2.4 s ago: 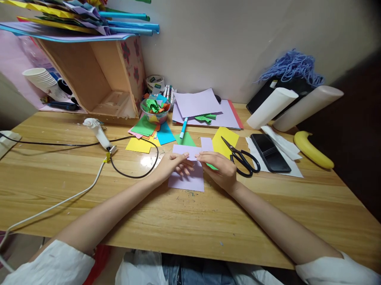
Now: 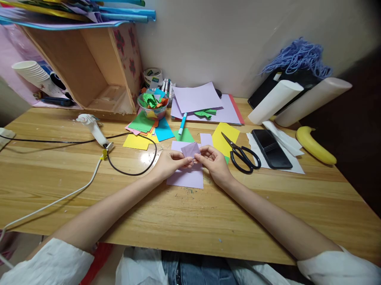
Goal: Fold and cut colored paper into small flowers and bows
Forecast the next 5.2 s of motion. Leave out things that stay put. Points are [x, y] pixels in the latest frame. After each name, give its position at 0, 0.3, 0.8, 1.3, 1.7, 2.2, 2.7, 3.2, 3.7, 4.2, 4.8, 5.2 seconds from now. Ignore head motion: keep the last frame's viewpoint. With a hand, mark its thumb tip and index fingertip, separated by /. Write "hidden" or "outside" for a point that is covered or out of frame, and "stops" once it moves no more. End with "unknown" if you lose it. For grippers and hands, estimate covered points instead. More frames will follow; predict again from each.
folded lilac origami paper: [190, 151] [190, 150] [190, 151] [189, 152] [188, 150] [188, 154] [192, 155] [190, 157] [191, 156] [190, 158] stops
left hand: [194, 158]/[192, 163] [194, 158]/[191, 164] [194, 158]/[190, 164] [194, 161]/[188, 165] [191, 156]/[185, 161] [195, 161]/[191, 149] [191, 160]/[192, 153] [184, 159]/[192, 152] [186, 150]/[188, 159] [192, 158]/[189, 152] [193, 161]/[188, 148] [191, 160]/[187, 148]
right hand: [196, 156]/[198, 153] [193, 159]/[197, 154] [196, 156]/[199, 155] [192, 161]/[196, 156] [196, 155]/[197, 152] [197, 159]/[195, 156] [196, 160]/[195, 159] [196, 159]/[196, 160] [202, 151]/[203, 156] [200, 152]/[203, 158] [198, 154]/[201, 165] [198, 154]/[204, 166]

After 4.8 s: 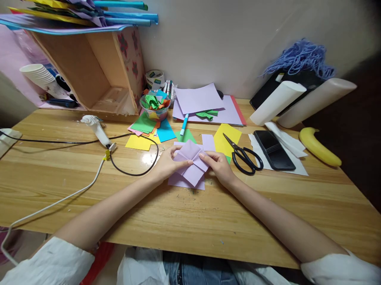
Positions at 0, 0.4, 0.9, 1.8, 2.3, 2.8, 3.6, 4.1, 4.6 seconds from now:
folded lilac origami paper: [192, 162] [190, 161] [192, 164] [194, 162] [195, 152] [184, 150] [198, 145] [207, 136] [199, 131]
black scissors: [242, 155] [242, 155] [242, 155] [242, 155] [242, 155] [242, 155] [242, 155] [242, 155] [238, 149]
left hand: [194, 161]/[190, 149] [192, 161]/[189, 149] [193, 165]/[187, 152] [195, 163]/[189, 150] [179, 141]/[184, 147] [186, 151]/[184, 149] [196, 155]/[195, 150] [213, 140]/[209, 140] [204, 137]/[199, 135]
right hand: [200, 155]/[203, 165] [200, 154]/[205, 167] [197, 160]/[198, 166] [195, 162]/[193, 161] [207, 155]/[206, 152] [204, 164]/[194, 151] [206, 148]/[204, 142] [224, 154]/[222, 150] [237, 155]/[239, 151]

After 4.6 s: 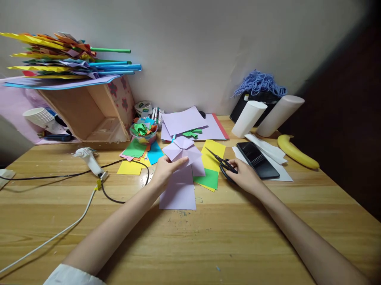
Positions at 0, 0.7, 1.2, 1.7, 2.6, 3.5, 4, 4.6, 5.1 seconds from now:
folded lilac origami paper: [183, 153] [183, 154] [185, 157] [186, 159] [188, 162] [190, 163] [190, 158] [200, 185] [198, 170]
black scissors: [224, 164] [220, 195] [218, 193] [217, 192] [216, 193] [216, 192] [216, 190] [234, 171] [231, 173]
left hand: [187, 158]/[184, 156] [188, 158]/[185, 154] [191, 161]/[188, 160] [190, 162]/[187, 163] [194, 165]/[189, 166] [196, 168]/[191, 170] [192, 163]/[192, 163] [198, 184]/[196, 185] [194, 166]/[190, 159]
right hand: [224, 170]/[226, 166] [230, 182]/[210, 204] [228, 182]/[211, 201] [224, 183]/[211, 200] [227, 185]/[211, 201] [223, 188]/[211, 201] [224, 189]/[211, 201] [221, 169]/[222, 171] [214, 179]/[219, 174]

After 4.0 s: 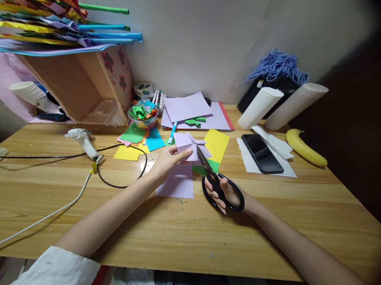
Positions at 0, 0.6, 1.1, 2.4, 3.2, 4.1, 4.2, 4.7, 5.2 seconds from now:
folded lilac origami paper: [191, 146] [200, 175] [198, 159] [197, 162] [183, 150] [188, 157] stops
black scissors: [216, 181] [237, 162] [233, 165] [231, 168] [227, 178] [229, 186] stops
left hand: [193, 151]/[193, 152] [198, 174]/[195, 174] [195, 154]/[190, 147] [203, 161]/[201, 161] [187, 141]/[187, 146] [193, 149]/[191, 152] [194, 150]/[192, 153] stops
right hand: [225, 181]/[210, 191] [223, 160]/[224, 162] [215, 169]/[220, 165] [211, 171]/[216, 168] [218, 191]/[222, 184] [246, 186]/[216, 198] [245, 186]/[216, 198] [242, 185]/[215, 198] [242, 188]/[219, 198]

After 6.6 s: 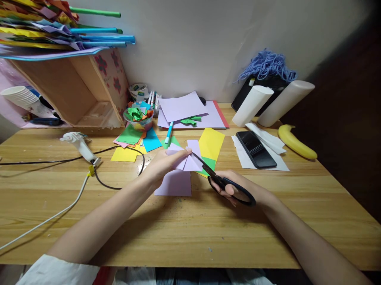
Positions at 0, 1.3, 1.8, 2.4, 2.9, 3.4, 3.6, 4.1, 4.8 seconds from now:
folded lilac origami paper: [186, 158] [185, 159] [185, 160] [182, 141] [201, 158] [203, 174] [205, 166] [189, 148] [179, 144]
black scissors: [222, 180] [223, 181] [224, 182] [225, 176] [239, 160] [237, 159] [245, 156] [234, 159] [221, 186]
left hand: [192, 150]/[192, 153] [192, 150]/[190, 155] [191, 152]/[189, 157] [186, 142]/[186, 142] [201, 159]/[201, 163] [206, 173]/[205, 176] [207, 168]/[209, 163] [196, 154]/[194, 152] [184, 145]/[180, 147]
right hand: [227, 190]/[220, 190] [234, 193]/[223, 191] [233, 194]/[224, 191] [239, 180]/[219, 183] [216, 164]/[226, 162] [218, 165]/[224, 163] [221, 158]/[229, 157] [243, 148]/[219, 163] [237, 172]/[213, 198]

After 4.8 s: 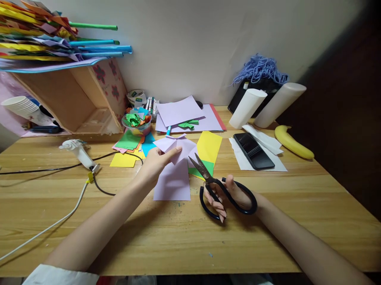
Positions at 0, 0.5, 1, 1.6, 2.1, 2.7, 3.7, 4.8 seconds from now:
folded lilac origami paper: [177, 149] [181, 154] [181, 155] [180, 156] [180, 158] [181, 159] [180, 145] [197, 172]
black scissors: [218, 189] [220, 187] [218, 186] [216, 189] [215, 189] [215, 189] [220, 182] [233, 166]
left hand: [181, 149]/[178, 152] [188, 153]/[185, 157] [188, 153]/[184, 159] [188, 155]/[185, 156] [189, 157]/[187, 158] [191, 157]/[189, 155] [184, 151]/[185, 150] [191, 153]/[193, 157]
right hand: [233, 175]/[211, 202] [232, 177]/[211, 199] [229, 179]/[211, 197] [231, 183]/[209, 199] [222, 186]/[210, 198] [227, 184]/[209, 198] [237, 177]/[213, 187] [212, 173]/[221, 169]

